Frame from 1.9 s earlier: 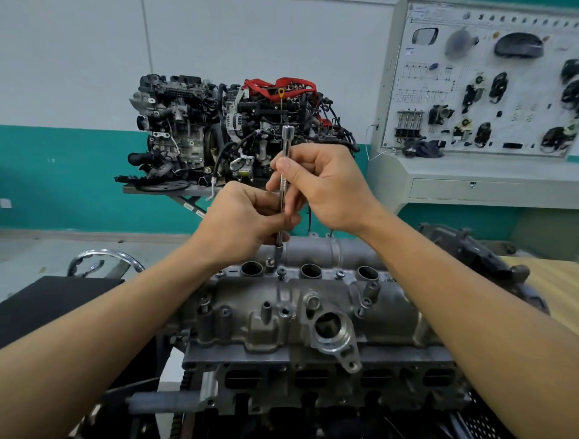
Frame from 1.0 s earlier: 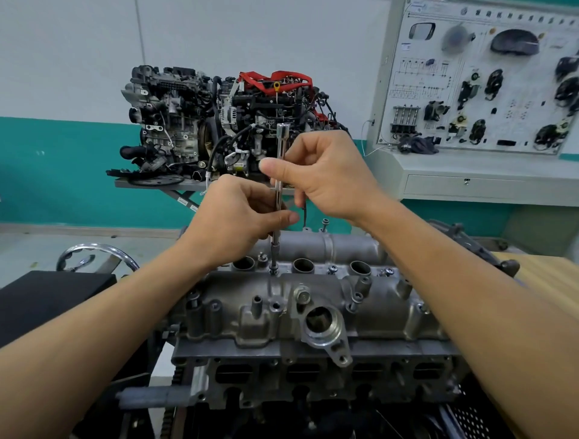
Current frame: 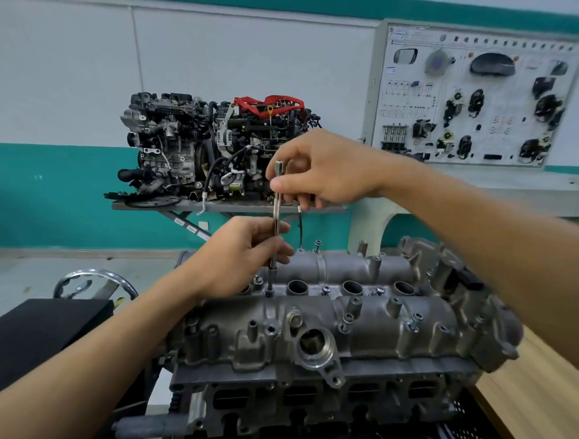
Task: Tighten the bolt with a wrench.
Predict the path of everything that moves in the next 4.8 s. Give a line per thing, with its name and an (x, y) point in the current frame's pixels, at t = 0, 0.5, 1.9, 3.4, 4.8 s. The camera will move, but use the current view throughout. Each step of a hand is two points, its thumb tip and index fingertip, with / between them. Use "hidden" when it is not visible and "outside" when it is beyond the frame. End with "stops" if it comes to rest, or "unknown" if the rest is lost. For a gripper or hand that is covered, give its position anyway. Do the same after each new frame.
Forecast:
chrome extension bar with bit socket: (275, 224) (272, 227) (276, 224) (335, 226) (338, 226)
left hand: (280, 239)/(289, 232) (284, 225)/(288, 235) (292, 209)/(291, 229) (345, 220)/(339, 228) (346, 225)/(345, 226)
right hand: (270, 184)/(271, 185) (270, 173)/(270, 175) (257, 173)/(291, 182) (336, 169)/(335, 179) (340, 170)/(340, 182)

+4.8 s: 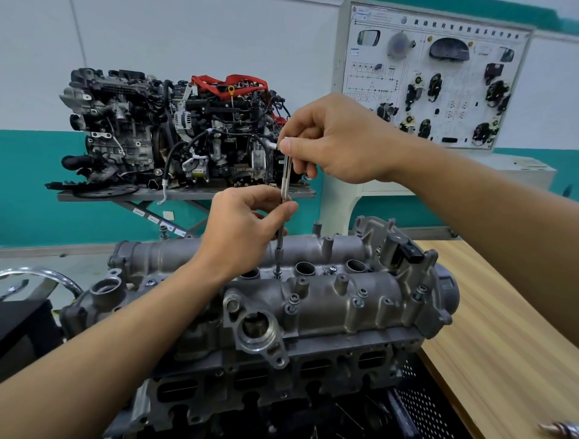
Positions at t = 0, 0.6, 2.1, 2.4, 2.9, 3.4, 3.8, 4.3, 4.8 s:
left hand: (294, 203)/(293, 204) (293, 217)/(284, 211) (281, 218)/(287, 211) (289, 219)/(284, 215) (292, 222)/(297, 224) (288, 223)/(295, 229) (298, 227)/(288, 227) (287, 225)/(295, 232) (284, 227)/(288, 235)
right hand: (282, 145)/(282, 158) (282, 146)/(288, 159) (270, 144)/(276, 154) (261, 143)/(296, 156) (283, 184)/(274, 185) (278, 175)/(282, 185) (286, 189)/(288, 190) (283, 192)/(269, 200) (288, 188)/(268, 195)

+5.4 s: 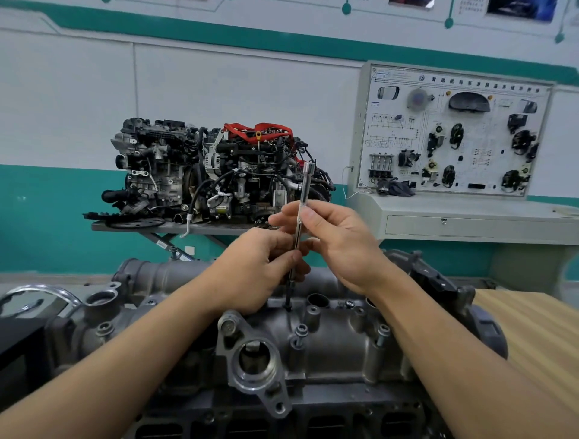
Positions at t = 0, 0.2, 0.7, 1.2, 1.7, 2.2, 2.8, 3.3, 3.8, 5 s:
chrome extension bar with bit socket: (298, 234) (300, 235) (302, 235) (301, 235) (298, 235) (296, 235) (332, 206) (359, 230) (369, 230) (368, 234)
left hand: (297, 252)/(301, 265) (308, 258)/(304, 265) (305, 254)/(304, 265) (300, 253)/(303, 263) (300, 256)/(300, 266) (310, 257)/(298, 271) (343, 236)/(328, 250) (369, 254)/(351, 262) (380, 256)/(356, 261) (364, 251)/(363, 257)
right hand: (301, 208)/(283, 212) (292, 214)/(292, 221) (296, 205)/(288, 217) (307, 200)/(291, 204) (302, 201)/(287, 197) (294, 203)/(288, 223) (323, 178)/(329, 199) (361, 201)/(352, 213) (378, 198)/(362, 201) (367, 207)/(364, 208)

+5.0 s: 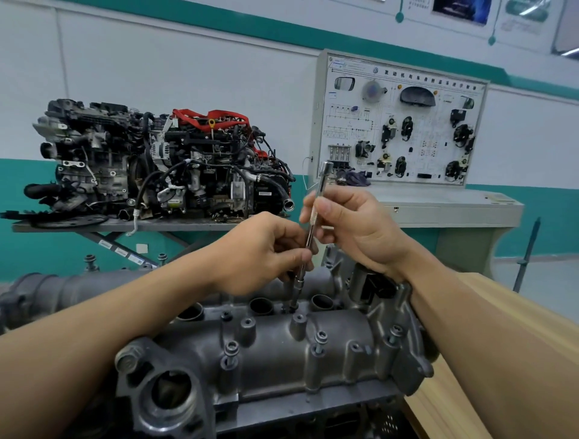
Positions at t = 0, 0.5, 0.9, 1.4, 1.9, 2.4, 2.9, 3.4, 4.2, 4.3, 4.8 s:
left hand: (308, 252)/(307, 257) (318, 258)/(301, 262) (304, 252)/(309, 255) (309, 254)/(307, 261) (314, 257)/(322, 257) (316, 238)/(310, 250) (343, 231)/(321, 239) (312, 218)/(317, 225) (320, 208)/(304, 224) (317, 209)/(304, 229) (326, 229)/(312, 234)
right hand: (306, 206)/(305, 207) (309, 209)/(316, 214) (317, 204)/(303, 207) (295, 200)/(303, 202) (306, 177)/(336, 182) (285, 168)/(331, 173) (305, 166)/(351, 172) (299, 181)/(301, 186) (279, 168)/(333, 179) (289, 169)/(325, 179) (302, 166)/(343, 169)

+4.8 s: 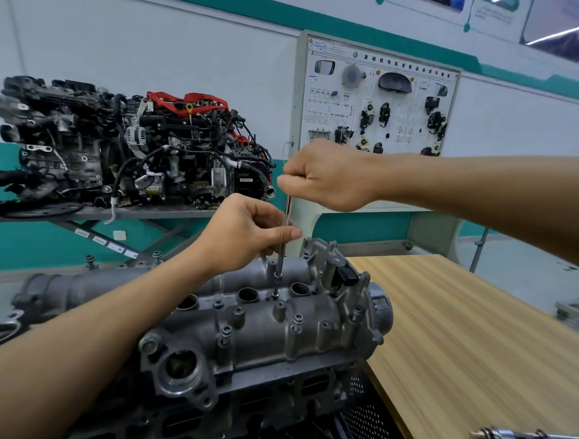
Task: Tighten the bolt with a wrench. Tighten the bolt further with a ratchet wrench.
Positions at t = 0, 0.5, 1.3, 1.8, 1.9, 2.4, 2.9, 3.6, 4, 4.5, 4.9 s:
chrome extension bar with bit socket: (284, 232) (291, 232) outside outside outside (492, 292) (313, 219) (288, 217) (275, 232) (280, 232) (282, 234)
red-handled ratchet wrench: hidden hidden outside outside outside outside (469, 129) (334, 158) (325, 168) (342, 166) (347, 171)
left hand: (302, 232)/(290, 234) (303, 227)/(294, 239) outside outside outside (551, 233)/(539, 309) (375, 128)/(312, 196) (304, 146)/(287, 200) (283, 157)/(271, 200) (287, 156)/(274, 198) (290, 161)/(282, 203)
right hand: (282, 177)/(316, 183) (304, 164)/(347, 198) outside outside outside (578, 237)/(578, 186) (380, 167)/(363, 126) (318, 168)/(297, 146) (303, 171)/(302, 171) (334, 164)/(336, 178) (340, 167)/(341, 172)

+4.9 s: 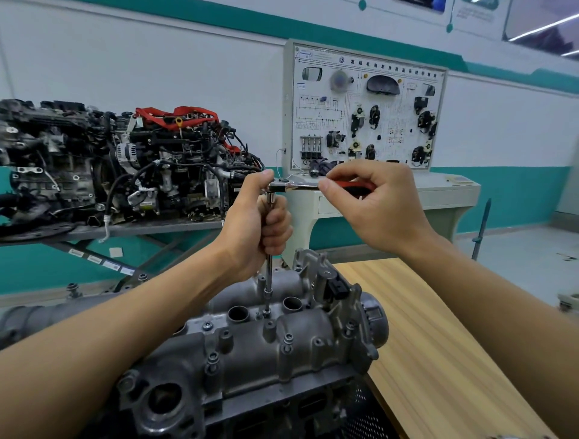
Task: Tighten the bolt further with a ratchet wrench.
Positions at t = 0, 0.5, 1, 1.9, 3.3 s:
chrome extension bar with bit socket: (269, 251) (269, 271) (265, 248) (266, 250) (264, 253)
red-handled ratchet wrench: (326, 186) (286, 219) (301, 177) (307, 183) (304, 197)
left hand: (273, 176)/(266, 219) (286, 183)/(282, 197) (270, 165)/(280, 198) (272, 177)/(287, 202) (269, 175)/(277, 197)
right hand: (323, 180)/(324, 184) (264, 230)/(265, 207) (325, 169)/(315, 173) (336, 174)/(333, 175) (294, 189)/(285, 183)

